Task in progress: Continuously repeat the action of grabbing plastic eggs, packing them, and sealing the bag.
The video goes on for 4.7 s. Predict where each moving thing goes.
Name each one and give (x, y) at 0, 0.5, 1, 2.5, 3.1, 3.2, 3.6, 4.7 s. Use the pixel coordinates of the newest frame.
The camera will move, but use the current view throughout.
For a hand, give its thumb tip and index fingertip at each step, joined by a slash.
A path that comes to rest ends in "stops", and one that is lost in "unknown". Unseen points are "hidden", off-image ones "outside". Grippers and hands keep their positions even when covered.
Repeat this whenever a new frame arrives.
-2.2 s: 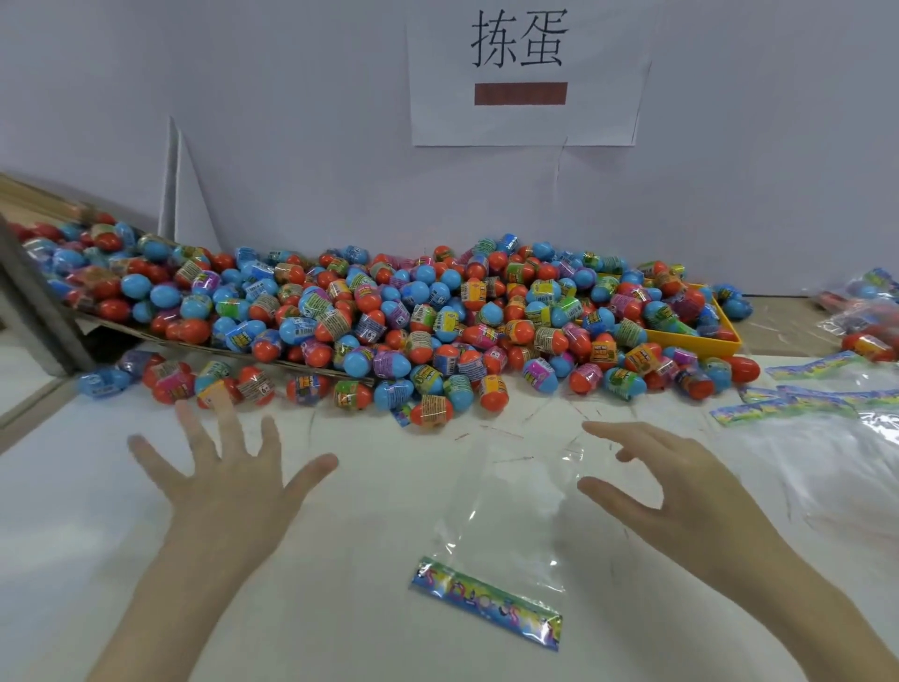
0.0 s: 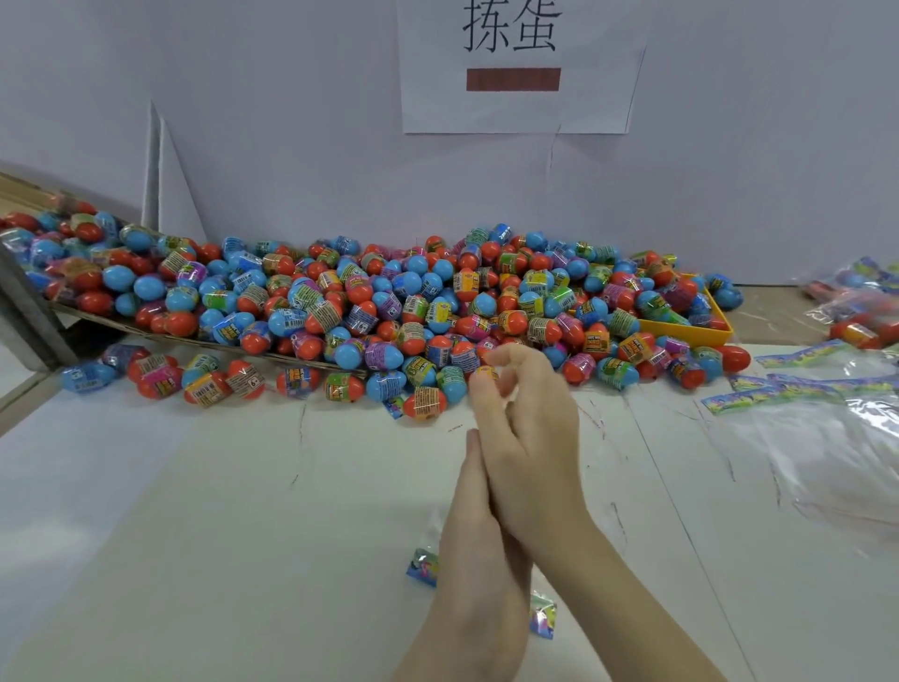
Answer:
clear plastic bag with colorful header: (541, 584) (541, 584) (541, 584) (487, 534) (432, 499) (432, 501) (454, 447) (474, 458)
red egg with orange label: (486, 384) (486, 384) (486, 384) (486, 384) (494, 377) (494, 375) (553, 336) (533, 430)

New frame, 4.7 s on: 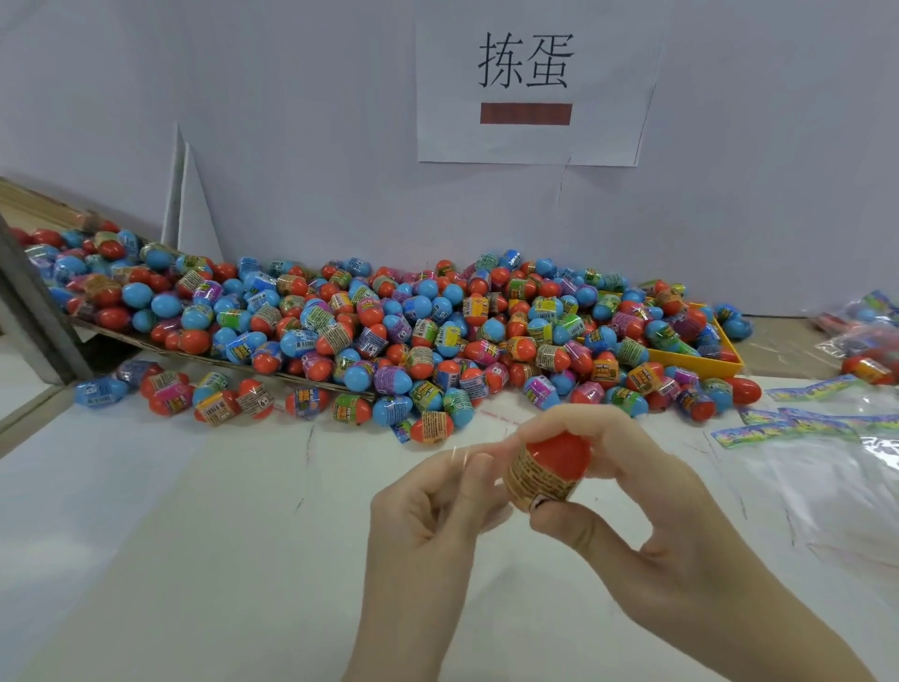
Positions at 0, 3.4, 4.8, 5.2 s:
clear plastic bag with colorful header: (485, 492) (555, 499) (545, 553) (565, 593)
red egg with orange label: (546, 470) (674, 435) (555, 501) (559, 583)
left hand: (503, 455)/(533, 441) (558, 505)/(559, 439) (588, 556)/(586, 463) (574, 517)/(578, 475)
right hand: (525, 505)/(519, 434) (596, 534)/(554, 428) (589, 527)/(553, 473) (550, 486)/(514, 526)

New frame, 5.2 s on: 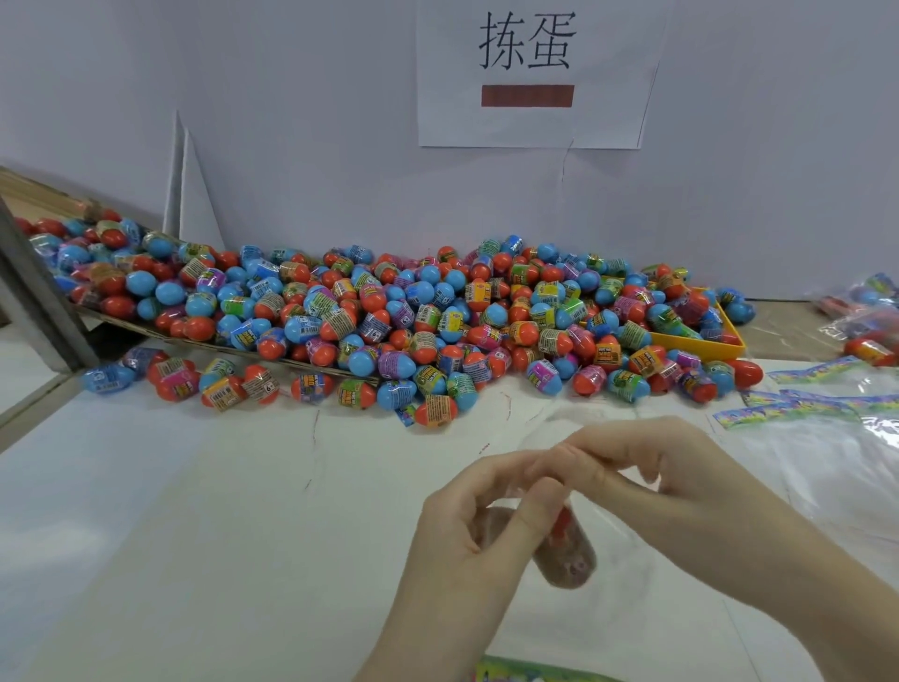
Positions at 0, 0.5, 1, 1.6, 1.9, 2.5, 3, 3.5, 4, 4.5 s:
clear plastic bag with colorful header: (569, 562) (563, 571) (560, 570) (500, 525) (498, 517) (504, 437) (514, 433) (528, 441) (532, 446) (539, 465)
red egg with orange label: (563, 548) (557, 517) (529, 552) (504, 543) (500, 535) (513, 452) (522, 450) (540, 454) (537, 462) (544, 486)
blue egg with purple label: (544, 377) (544, 377) (544, 377) (547, 374) (556, 342) (539, 343) (532, 367) (526, 378) (525, 385) (520, 407)
left hand: (578, 487)/(581, 448) (596, 589)/(565, 464) (585, 597)/(540, 466) (495, 505)/(485, 486) (489, 476)/(478, 459) (513, 417)/(497, 392) (528, 413)/(515, 392) (537, 415)/(526, 369) (539, 419)/(525, 373) (544, 423)/(538, 381)
right hand: (554, 455)/(519, 498) (533, 559)/(508, 419) (505, 544)/(492, 444) (531, 372)/(553, 363) (534, 343)/(554, 325) (508, 358)/(535, 326) (513, 390)/(518, 344) (511, 393)/(512, 325) (520, 401)/(512, 335) (533, 399)/(509, 378)

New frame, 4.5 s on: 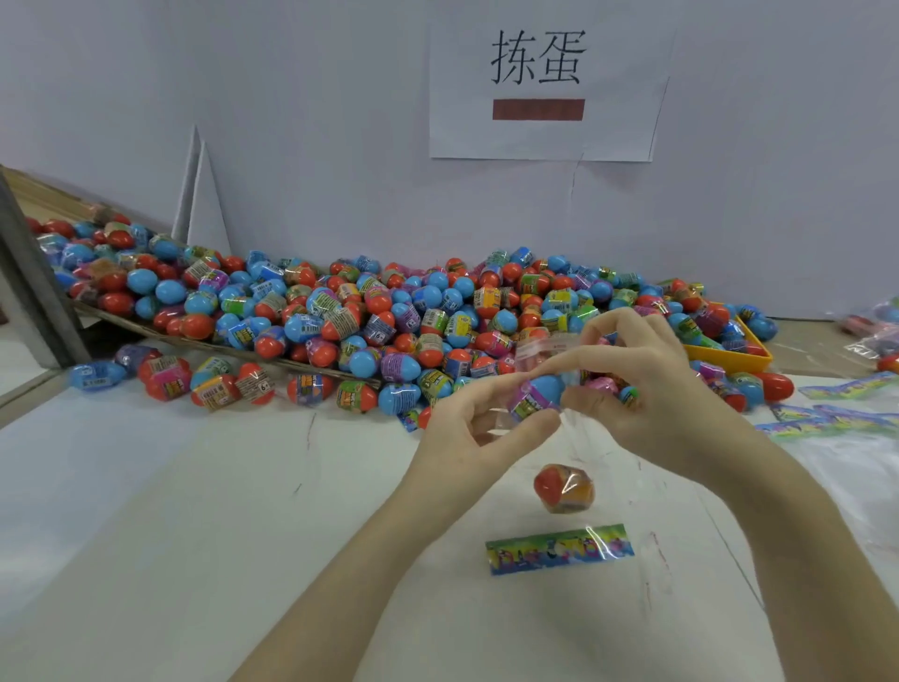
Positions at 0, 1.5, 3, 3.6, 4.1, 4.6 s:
red egg with orange label: (563, 488) (556, 488) (564, 490) (554, 490) (559, 470) (565, 458)
blue egg with purple label: (535, 398) (529, 441) (530, 448) (519, 453) stops
left hand: (564, 412)/(556, 368) (569, 461)/(544, 388) (576, 472)/(570, 422) (553, 447)/(553, 421) (551, 433)/(549, 430) (546, 427)/(552, 433)
right hand: (549, 394)/(522, 371) (535, 411)/(561, 376) (558, 441)/(537, 434) (529, 509)/(527, 459) (539, 495)/(539, 455) (528, 486)/(545, 444)

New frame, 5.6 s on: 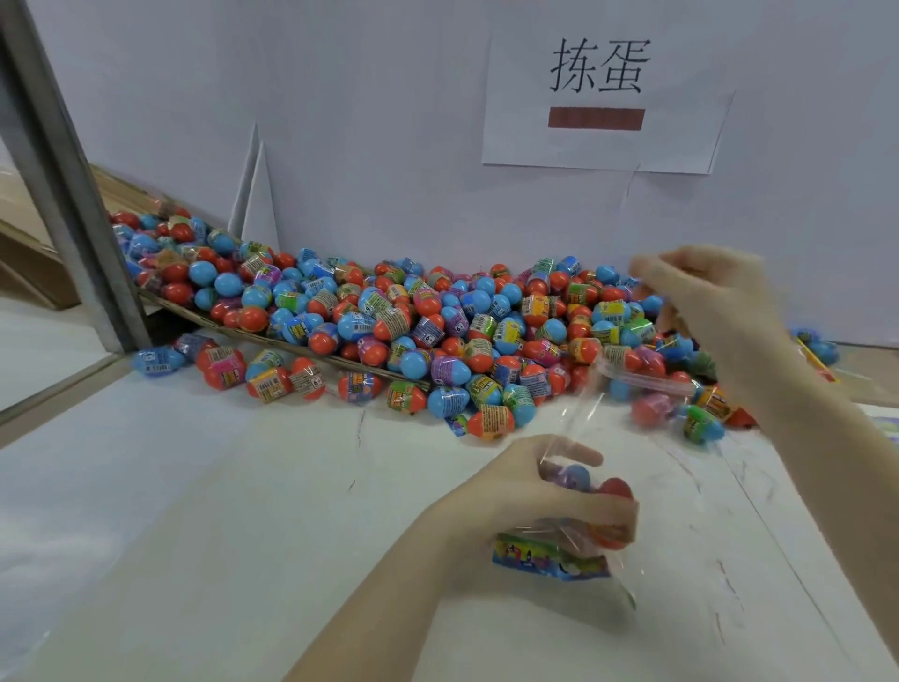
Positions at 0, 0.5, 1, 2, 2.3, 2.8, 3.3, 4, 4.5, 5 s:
clear plastic bag with colorful header: (590, 485) (587, 476) (585, 466) (585, 478) (591, 498) (591, 502) (588, 472) (591, 475) (590, 467) (601, 487)
red egg with orange label: (612, 512) (612, 497) (611, 482) (604, 504) (610, 515) (613, 519) (612, 501) (615, 507) (611, 497) (625, 519)
blue egg with purple label: (567, 481) (567, 473) (566, 465) (561, 515) (568, 522) (568, 528) (569, 514) (572, 513) (565, 502) (575, 517)
red egg with tan label: (490, 422) (557, 376) (648, 314) (567, 445) (575, 453) (578, 458) (572, 443) (572, 448) (562, 439) (573, 463)
blue egg with green label: (518, 405) (518, 405) (518, 405) (518, 405) (518, 405) (523, 394) (626, 356) (622, 430) (618, 429) (629, 453)

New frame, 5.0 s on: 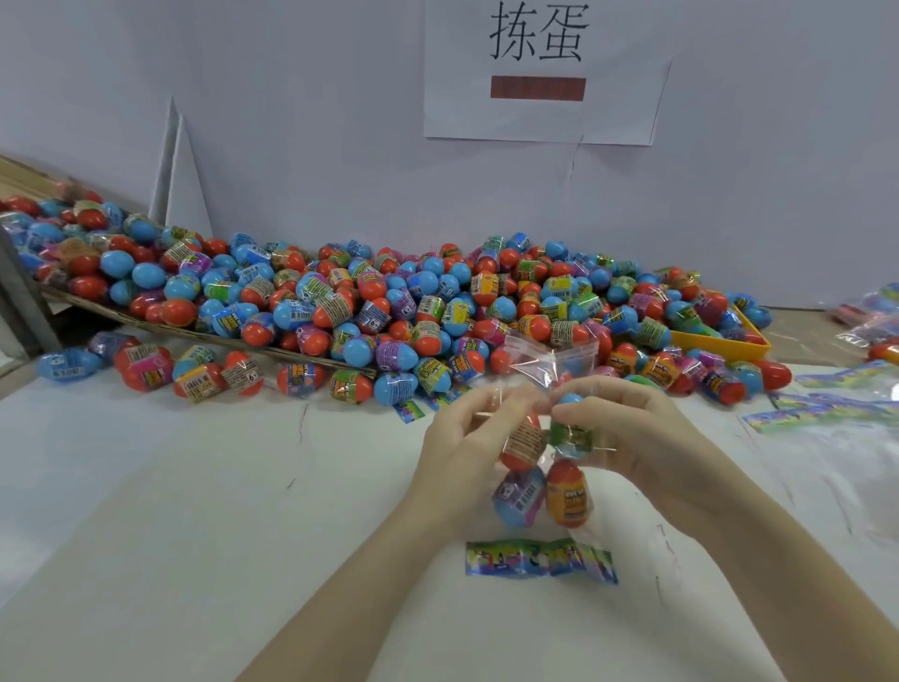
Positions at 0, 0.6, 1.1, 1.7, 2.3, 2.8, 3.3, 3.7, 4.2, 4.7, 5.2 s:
clear plastic bag with colorful header: (544, 464) (522, 490) (523, 502) (526, 500) (522, 497) (524, 498) (528, 508) (525, 510) (528, 510) (528, 516) (526, 518)
red egg with orange label: (567, 494) (546, 518) (545, 522) (541, 519) (537, 517) (543, 522) (545, 530) (543, 528) (544, 531) (546, 542) (543, 542)
blue egg with purple label: (520, 496) (496, 516) (497, 522) (500, 523) (496, 524) (498, 528) (500, 536) (499, 534) (500, 538) (499, 547) (496, 545)
red egg with tan label: (521, 442) (512, 461) (515, 466) (519, 466) (516, 460) (520, 467) (521, 474) (520, 472) (521, 476) (522, 485) (520, 484)
blue egg with green label: (572, 427) (553, 452) (547, 456) (540, 451) (534, 448) (538, 453) (540, 460) (539, 460) (541, 460) (542, 469) (542, 473)
left hand: (539, 388)/(554, 397) (506, 372)/(526, 375) (504, 365)/(535, 371) (506, 377)/(518, 369) (491, 375)/(511, 369) (498, 379)/(514, 360) (503, 376)/(514, 359) (500, 381)/(514, 366) (501, 379)/(515, 363) (503, 384)/(520, 377) (509, 385)/(519, 372)
right hand: (539, 416)/(537, 414) (556, 344)/(571, 309) (515, 369)/(511, 364) (518, 357)/(526, 371) (511, 372)/(513, 382) (506, 383)/(497, 357) (511, 360)/(511, 360) (519, 356)/(529, 374) (518, 382)/(514, 355) (518, 376)/(524, 370) (520, 374)/(528, 385)

